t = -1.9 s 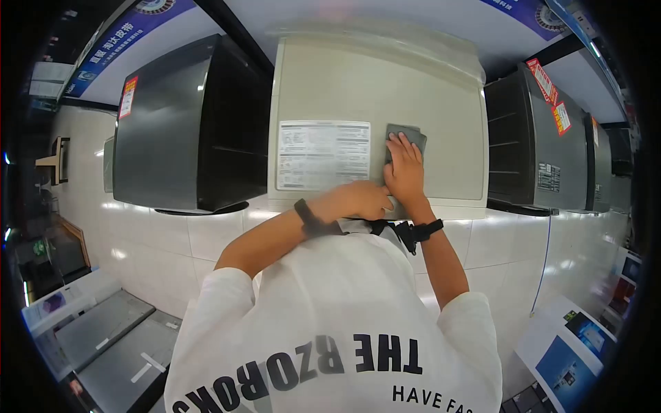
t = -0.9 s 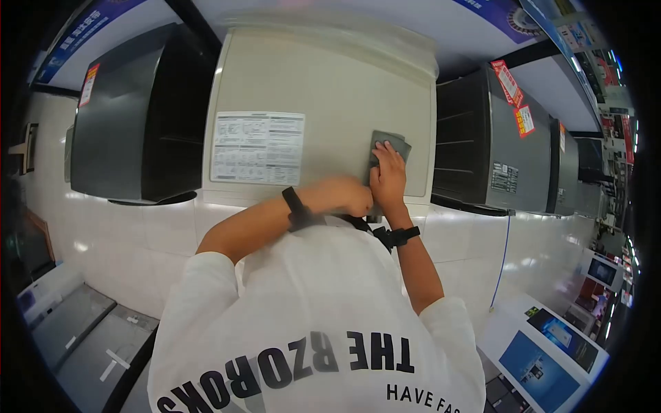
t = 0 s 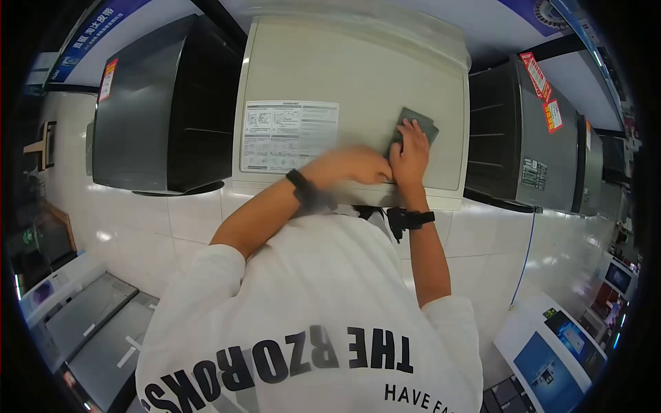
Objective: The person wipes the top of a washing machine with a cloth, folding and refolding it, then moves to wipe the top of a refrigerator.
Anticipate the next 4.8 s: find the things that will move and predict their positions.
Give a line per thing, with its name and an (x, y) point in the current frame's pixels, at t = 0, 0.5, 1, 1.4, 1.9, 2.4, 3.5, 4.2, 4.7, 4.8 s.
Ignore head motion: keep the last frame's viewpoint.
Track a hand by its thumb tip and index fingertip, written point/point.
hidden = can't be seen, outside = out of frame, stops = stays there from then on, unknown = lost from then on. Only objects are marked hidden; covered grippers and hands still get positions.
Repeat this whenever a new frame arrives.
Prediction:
gray cleaning cloth: (414, 130) (300, 102) (336, 115) (422, 129) (435, 132) (407, 172) (426, 103) (426, 159) (386, 158) (388, 158)
left hand: (378, 174)/(390, 176) (279, 110)/(284, 89) (324, 134)/(324, 122) (415, 157)/(416, 134) (423, 162)/(429, 137) (370, 206)/(378, 192) (431, 137)/(429, 124) (399, 201)/(407, 188) (359, 203)/(365, 188) (364, 204)/(368, 188)
right hand: (399, 144)/(400, 127) (301, 120)/(308, 96) (357, 119)/(351, 111) (437, 148)/(436, 135) (444, 152)/(443, 138) (411, 195)/(412, 180) (416, 137)/(426, 117) (422, 180)/(430, 167) (385, 180)/(391, 165) (379, 180)/(392, 165)

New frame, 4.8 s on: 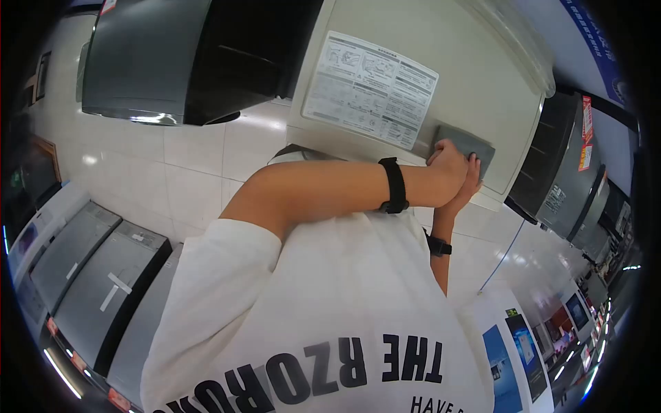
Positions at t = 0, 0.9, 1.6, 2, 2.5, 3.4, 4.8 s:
gray cleaning cloth: (464, 149) (509, 113) (484, 163) (480, 142) (478, 135) (492, 144) (500, 154)
left hand: (429, 187)/(435, 171) (493, 140)/(498, 119) (456, 192)/(461, 183) (453, 181)/(458, 162) (466, 174)/(469, 152) (477, 174)/(484, 152) (479, 174)/(485, 159)
right hand: (448, 166)/(463, 155) (501, 131)/(508, 117) (467, 180)/(482, 169) (468, 159)/(482, 147) (473, 153)/(481, 141) (488, 166)/(496, 153) (498, 175)/(501, 163)

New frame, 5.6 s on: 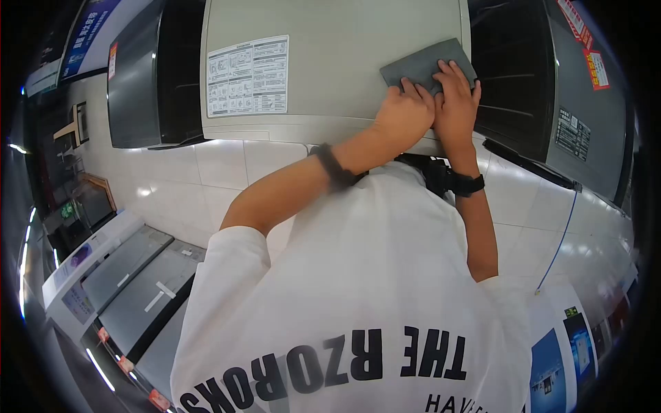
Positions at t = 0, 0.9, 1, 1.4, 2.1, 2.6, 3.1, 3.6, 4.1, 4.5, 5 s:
gray cleaning cloth: (428, 67) (437, 74) (435, 78) (391, 80) (273, 97) (276, 109) (274, 109) (270, 102) (328, 116) (366, 115) (437, 125)
left hand: (415, 108)/(414, 88) (427, 115)/(427, 90) (425, 117)/(423, 96) (380, 126)/(385, 117) (271, 160)/(272, 159) (261, 160)/(262, 162) (265, 167)/(270, 161) (269, 162)/(271, 161) (314, 167)/(314, 165) (350, 163)/(349, 159) (424, 156)/(429, 136)
right hand: (442, 92)/(437, 78) (438, 94)/(446, 78) (437, 98)/(445, 81) (395, 103)/(398, 80) (280, 137)/(263, 119) (280, 138)/(275, 111) (272, 136)/(269, 114) (270, 134)/(265, 110) (325, 144)/(326, 118) (365, 141)/(365, 110) (438, 148)/(449, 123)

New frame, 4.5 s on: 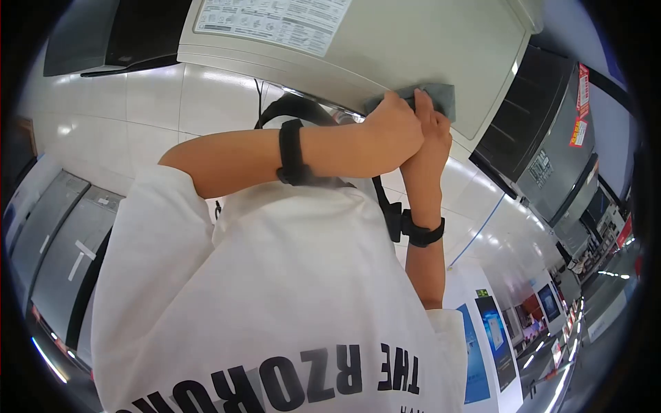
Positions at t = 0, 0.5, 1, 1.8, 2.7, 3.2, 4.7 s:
gray cleaning cloth: (419, 101) (465, 132) (471, 132) (417, 105) (432, 128) (454, 138) (421, 91)
left hand: (383, 143)/(384, 138) (441, 153)/(454, 138) (453, 149)/(469, 136) (377, 128)/(391, 115) (413, 129)/(415, 119) (444, 139)/(443, 128) (410, 91)/(408, 86)
right hand: (403, 124)/(418, 94) (456, 151)/(476, 136) (460, 148)/(474, 137) (401, 117)/(414, 106) (428, 125)/(433, 107) (450, 139)/(457, 124) (419, 83)/(432, 80)

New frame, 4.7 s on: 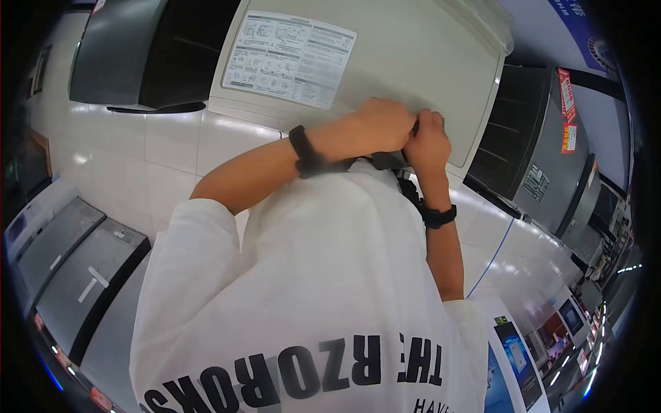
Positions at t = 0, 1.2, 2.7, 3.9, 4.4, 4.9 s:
gray cleaning cloth: (410, 131) (455, 148) (439, 135) (394, 117) (438, 140) (457, 146)
left hand: (400, 133)/(398, 129) (441, 146)/(455, 133) (426, 136)/(430, 124) (375, 124)/(386, 110) (424, 134)/(433, 125) (449, 142)/(456, 131)
right hand: (409, 124)/(419, 120) (450, 144)/(461, 137) (436, 132)/(445, 122) (400, 113)/(407, 103) (442, 136)/(448, 127) (457, 148)/(463, 139)

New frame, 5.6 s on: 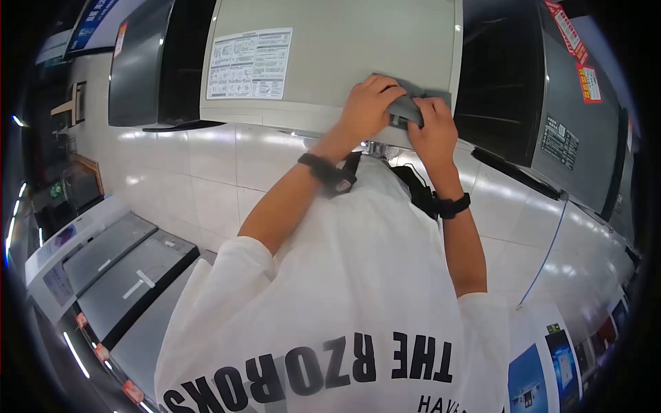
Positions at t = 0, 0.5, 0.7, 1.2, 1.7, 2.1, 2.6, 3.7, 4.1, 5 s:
gray cleaning cloth: (407, 104) (354, 109) (311, 116) (274, 124) (187, 142) (153, 143) (141, 132) (122, 110) (124, 105) (136, 113)
left hand: (383, 109)/(403, 92) (330, 116)/(345, 102) (285, 120)/(299, 107) (248, 130)/(260, 121) (177, 153)/(178, 142) (150, 159)/(149, 154) (135, 148)/(135, 147) (127, 121)/(126, 110) (127, 117)/(128, 105) (144, 129)/(147, 114)
right hand: (414, 120)/(417, 101) (371, 112)/(366, 95) (330, 115)/(322, 101) (296, 123)/(282, 110) (198, 133)/(187, 130) (154, 124)/(148, 118) (145, 108)/(140, 99) (119, 112)/(116, 105) (122, 103)/(122, 94) (129, 110)/(130, 104)

